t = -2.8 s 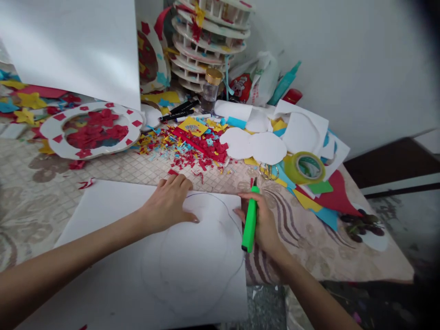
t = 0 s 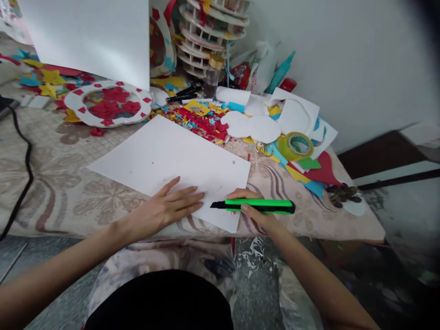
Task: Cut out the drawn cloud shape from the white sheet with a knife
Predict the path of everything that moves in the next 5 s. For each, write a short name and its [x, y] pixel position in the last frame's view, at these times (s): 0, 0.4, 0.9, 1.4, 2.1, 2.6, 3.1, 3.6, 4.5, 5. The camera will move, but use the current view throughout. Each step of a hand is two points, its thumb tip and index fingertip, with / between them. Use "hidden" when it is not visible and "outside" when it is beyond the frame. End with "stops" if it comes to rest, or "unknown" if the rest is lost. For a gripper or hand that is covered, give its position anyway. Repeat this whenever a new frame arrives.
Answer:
green utility knife: [256, 205] [251, 219] [245, 219] [245, 218] [244, 217] [244, 217] [247, 214] [254, 217] stops
right hand: [240, 207]/[226, 200] [229, 226]/[217, 215] [222, 225]/[210, 215] [221, 222]/[210, 215] [221, 222]/[210, 217] [222, 222]/[211, 216] [224, 221]/[214, 214] [230, 222]/[220, 216] stops

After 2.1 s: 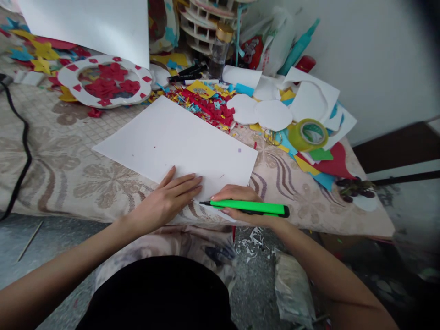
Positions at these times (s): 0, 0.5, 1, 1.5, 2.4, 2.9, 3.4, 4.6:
green utility knife: [247, 206] [247, 207] [250, 203] [258, 206] [257, 206] [260, 206] [265, 210] [250, 204]
right hand: [223, 210]/[211, 204] [223, 210]/[212, 204] [226, 210]/[215, 202] [233, 211]/[222, 205] [232, 212]/[221, 205] [234, 212]/[223, 206] [241, 214]/[229, 207] [225, 208]/[214, 203]

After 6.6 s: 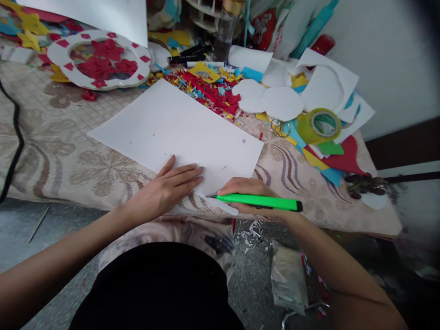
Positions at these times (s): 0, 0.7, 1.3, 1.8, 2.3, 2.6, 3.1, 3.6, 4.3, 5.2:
green utility knife: [257, 201] [272, 197] [262, 200] [267, 202] [253, 199] [254, 198] [252, 199] [252, 200] [276, 193] [264, 228]
right hand: [230, 204]/[218, 199] [242, 205]/[231, 197] [234, 204]/[224, 198] [239, 206]/[227, 200] [227, 204]/[215, 198] [228, 203]/[216, 197] [227, 204]/[215, 197] [225, 203]/[213, 199] [247, 196]/[237, 184] [247, 216]/[248, 218]

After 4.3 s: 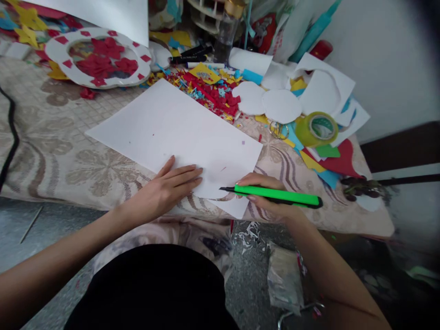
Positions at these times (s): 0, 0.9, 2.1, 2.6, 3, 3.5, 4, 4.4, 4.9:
green utility knife: [275, 194] [263, 229] hidden [324, 131] [270, 187] [266, 178] [274, 180] [262, 183] [262, 181]
small white corner offcut: [234, 206] [234, 204] hidden [307, 104] [283, 104] stops
left hand: [187, 191]/[205, 183] [193, 192]/[205, 179] [186, 191]/[201, 179] [187, 191]/[201, 175] [181, 190]/[195, 175] [172, 188]/[183, 170] [173, 187]/[184, 168] [180, 183]/[189, 160] [171, 181]/[172, 149]
right hand: [246, 197]/[236, 186] [245, 217]/[247, 219] unknown

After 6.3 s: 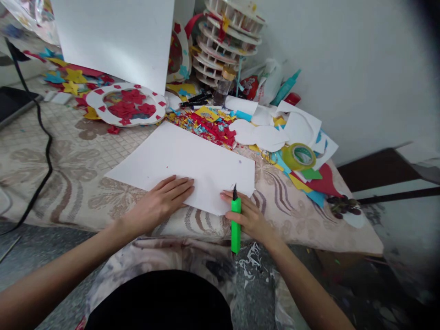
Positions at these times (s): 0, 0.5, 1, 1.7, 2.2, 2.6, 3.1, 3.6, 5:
green utility knife: [236, 223] [251, 213] [240, 218] [243, 225] [239, 217] [238, 217] [241, 219] [244, 221] [276, 229]
right hand: [232, 214]/[226, 220] [227, 208]/[222, 197] [216, 210]/[211, 201] [219, 211]/[212, 206] [215, 210]/[209, 203] [214, 209]/[207, 202] [216, 209]/[209, 203] [220, 213]/[213, 205] [251, 219]/[247, 210]

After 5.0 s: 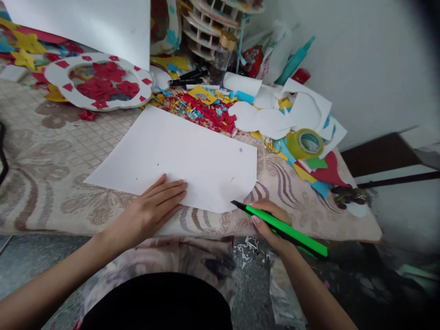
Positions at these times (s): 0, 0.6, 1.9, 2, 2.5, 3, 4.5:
white sheet with drawn cloud outline: [180, 160] [179, 161] [180, 160] [179, 160] [180, 160] [179, 161] [178, 186]
green utility knife: [282, 228] [264, 234] [265, 233] [267, 231] [279, 229] [278, 199] [296, 206]
left hand: [177, 208]/[191, 195] [196, 212]/[207, 200] [189, 211]/[206, 203] [188, 211]/[205, 203] [187, 211]/[208, 203] [200, 207]/[207, 186] [175, 234]/[196, 220]
right hand: [253, 216]/[250, 208] [237, 224]/[227, 216] [238, 223]/[228, 216] [240, 223]/[229, 216] [250, 223]/[240, 217] [256, 189]/[253, 178] [277, 189]/[271, 178]

